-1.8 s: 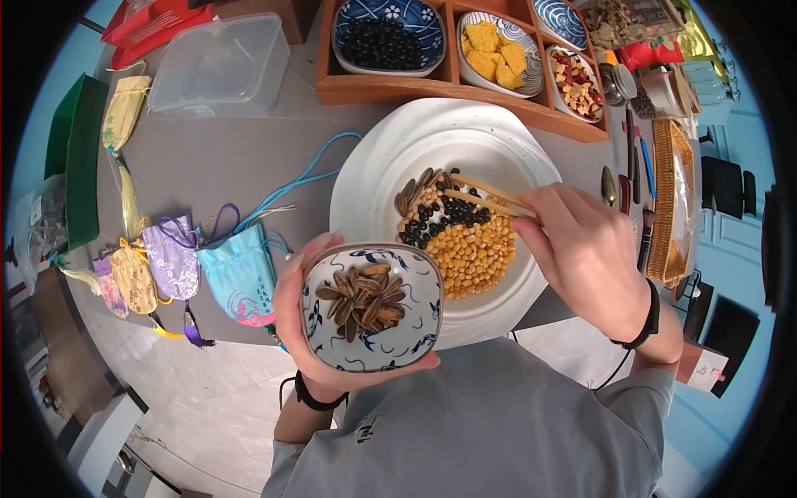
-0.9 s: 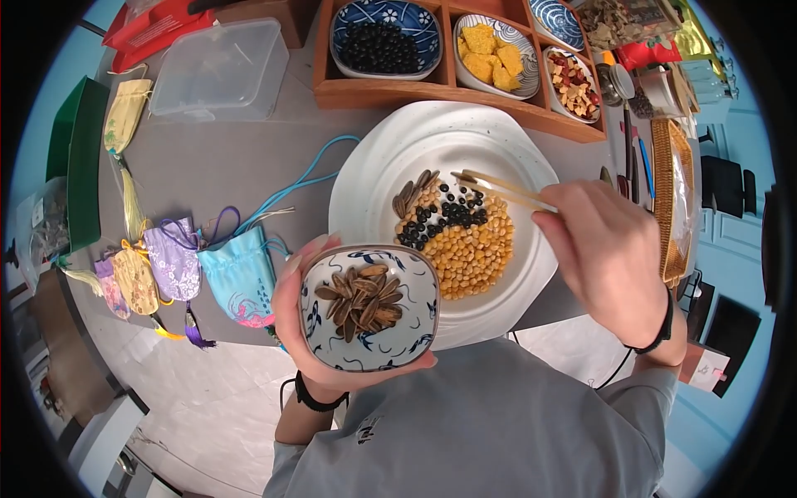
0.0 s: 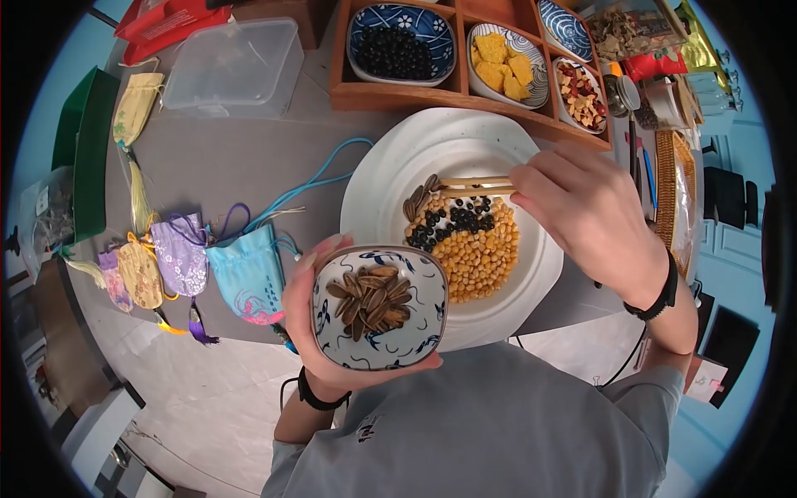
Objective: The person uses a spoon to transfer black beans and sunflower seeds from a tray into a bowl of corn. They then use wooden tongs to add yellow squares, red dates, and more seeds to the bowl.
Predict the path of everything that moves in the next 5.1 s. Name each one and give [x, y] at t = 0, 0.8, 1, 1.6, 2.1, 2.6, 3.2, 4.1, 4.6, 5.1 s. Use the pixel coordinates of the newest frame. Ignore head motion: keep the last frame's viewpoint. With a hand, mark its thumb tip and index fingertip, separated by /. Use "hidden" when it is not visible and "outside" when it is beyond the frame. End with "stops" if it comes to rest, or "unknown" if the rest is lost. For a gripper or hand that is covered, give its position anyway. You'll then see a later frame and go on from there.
wooden tongs: [496, 186] [512, 208] [518, 204] [518, 210] [495, 282] [495, 184] [513, 187] [481, 220] [479, 225] [513, 235]
right hand: [536, 205]/[530, 182] [541, 231]/[551, 199] [546, 224]/[554, 195] [545, 226]/[551, 209] [520, 301]/[528, 248] [532, 202]/[530, 177] [550, 207]/[553, 186] [501, 241]/[512, 218] [505, 243]/[510, 223] [528, 263]/[541, 225]

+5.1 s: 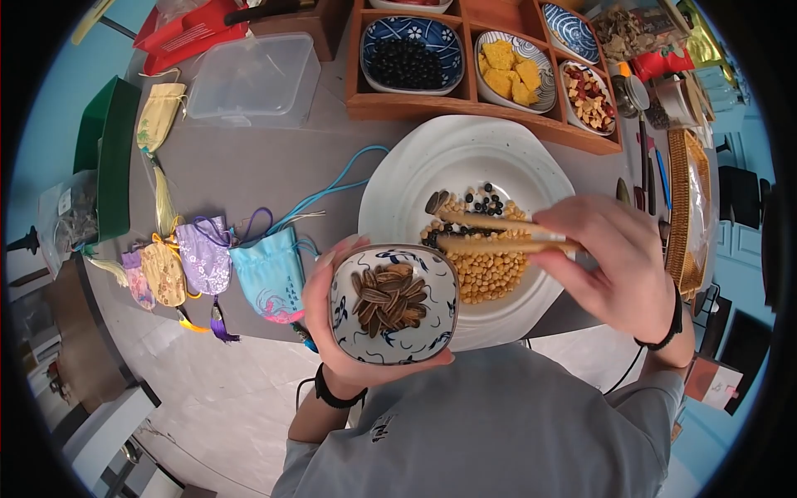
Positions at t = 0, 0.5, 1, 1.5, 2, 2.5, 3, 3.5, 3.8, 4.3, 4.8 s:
white floral bowl of sunflower seeds: [394, 304] [393, 304] [394, 304] [394, 304] [394, 304] [394, 304] [392, 304] [390, 309] [400, 316] [572, 13] [516, 2]
wooden tongs: [521, 235] [487, 208] [476, 220] [520, 270] [500, 198] [494, 198] [519, 277] [642, 222] [620, 220] [631, 221] [629, 221]
left hand: [452, 359]/[330, 257] [453, 358]/[330, 256] [453, 355]/[328, 258] [452, 357]/[328, 256] [454, 355]/[329, 258] [453, 355]/[325, 257] [451, 354]/[319, 259] [427, 338]/[331, 255] [416, 347]/[374, 236] [577, 78]/outside [534, 43]/outside
right hand: [536, 262]/[547, 225] [535, 229]/[524, 204] [521, 236]/[516, 215] [538, 288]/[550, 244] [544, 213]/[536, 185] [537, 211]/[535, 191] [546, 296]/[549, 247] [639, 252]/[629, 227] [628, 228]/[608, 225] [637, 231]/[622, 228] [633, 230]/[619, 224]

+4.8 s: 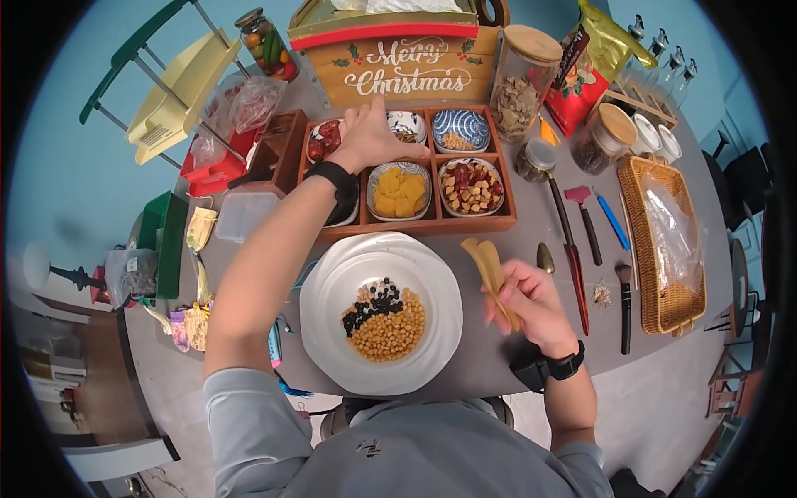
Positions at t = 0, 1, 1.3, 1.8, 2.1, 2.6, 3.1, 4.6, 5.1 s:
wooden tongs: [493, 281] [499, 286] [502, 283] [518, 265] [523, 265] [521, 262] [504, 271] [432, 300] [432, 281]
blue wave-patterned bowl of soybeans: [461, 131] [461, 131] [461, 131] [479, 126] [479, 124] [347, 221] [302, 349] [309, 353] [309, 352]
left hand: [422, 157]/[377, 102] [453, 108]/[449, 88] [479, 134]/[448, 100] [490, 146]/[459, 124] [491, 145]/[455, 116] [351, 261]/[338, 173] [324, 377]/[272, 307] [347, 397]/[277, 318] [349, 400]/[277, 318]
right hand: [497, 288]/[484, 287] [503, 293]/[490, 291] [508, 293]/[494, 291] [527, 273]/[508, 273] [530, 268]/[509, 270] [531, 262]/[507, 265] [509, 273]/[493, 274] [438, 340]/[435, 299] [413, 290]/[408, 268]

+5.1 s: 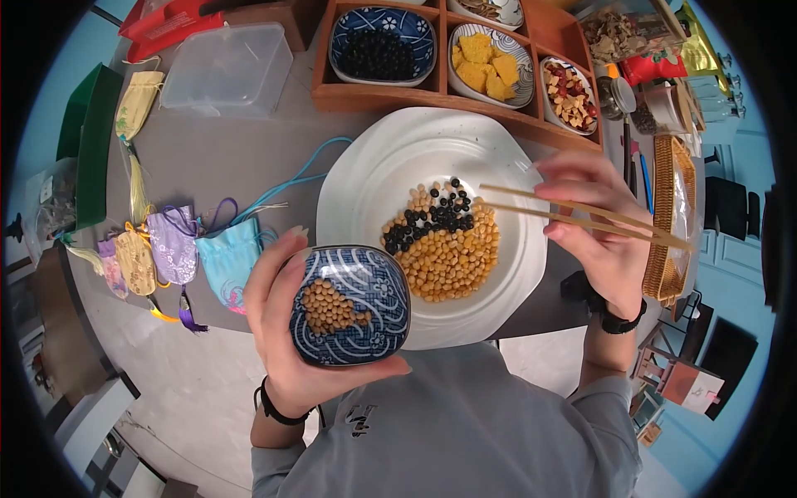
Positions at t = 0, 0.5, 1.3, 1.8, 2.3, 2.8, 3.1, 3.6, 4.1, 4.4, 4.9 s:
wooden tongs: [583, 217] [556, 229] [541, 231] [498, 350] [560, 218] [543, 206] [559, 199] [541, 308] [508, 346] [588, 220] [532, 221]
left hand: [407, 368]/[297, 255] [401, 364]/[274, 267] [402, 364]/[271, 270] [399, 362]/[278, 263] [401, 363]/[272, 265] [401, 364]/[272, 268] [403, 364]/[274, 266] [400, 358]/[278, 261] [397, 355]/[280, 265] [398, 358]/[282, 263] [401, 362]/[276, 263]
right hand: [541, 219]/[544, 185] [504, 234]/[505, 208] [493, 240]/[488, 213] [435, 375]/[447, 331] [513, 219]/[514, 191] [497, 214]/[492, 187] [514, 213]/[512, 178] [471, 336]/[482, 296] [433, 351]/[431, 325] [529, 221]/[538, 192] [489, 229]/[489, 204]

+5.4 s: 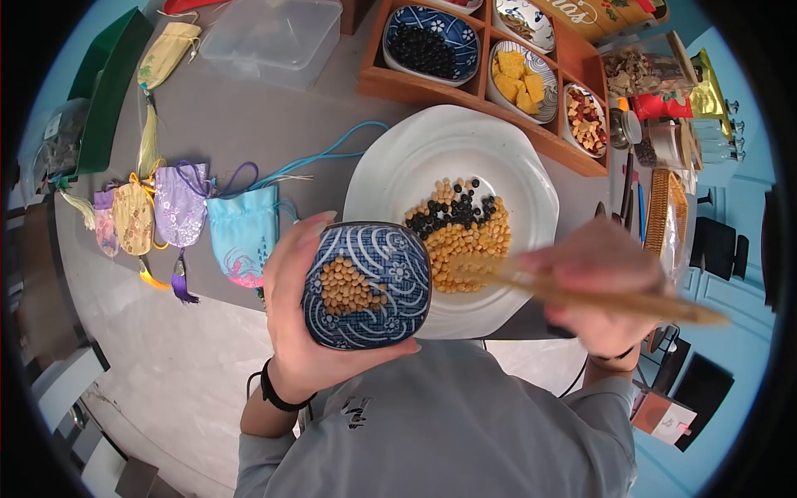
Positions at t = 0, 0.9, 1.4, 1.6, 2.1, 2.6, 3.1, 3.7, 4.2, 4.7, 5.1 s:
wooden tongs: [585, 291] [550, 209] [547, 209] [586, 233] [595, 201] [540, 195] [590, 205] [555, 211] [534, 216] [570, 258] [537, 206]
right hand: [528, 311]/[538, 279] [511, 216]/[507, 183] [507, 213]/[505, 188] [531, 257]/[535, 214] [537, 209]/[545, 174] [498, 205]/[495, 178] [535, 226]/[531, 184] [508, 222]/[504, 193] [497, 222]/[491, 196] [505, 286]/[504, 239] [492, 219]/[487, 190]

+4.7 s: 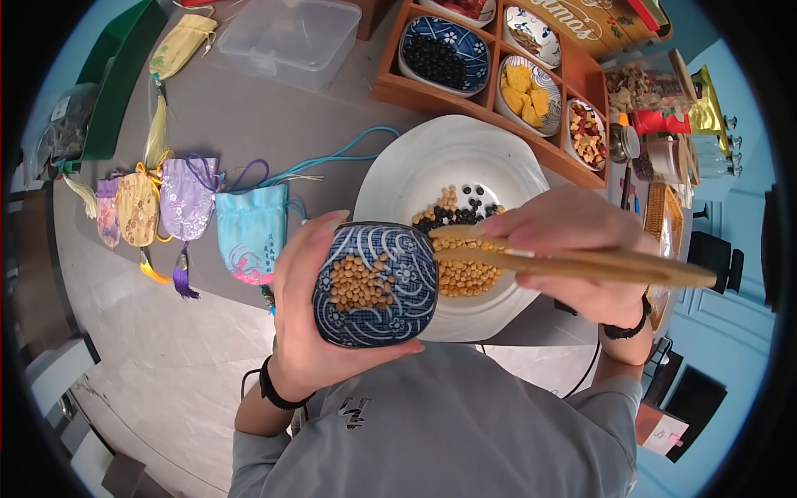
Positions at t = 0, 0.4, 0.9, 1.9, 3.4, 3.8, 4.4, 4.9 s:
wooden tongs: [573, 261] [541, 214] [582, 218] [544, 200] [577, 224] [594, 266] [528, 245] [587, 255]
right hand: [511, 287]/[513, 242] [497, 225]/[494, 197] [527, 234]/[529, 206] [503, 208]/[500, 180] [517, 249]/[518, 214] [533, 294]/[542, 252] [501, 246]/[487, 218] [522, 279]/[526, 239]

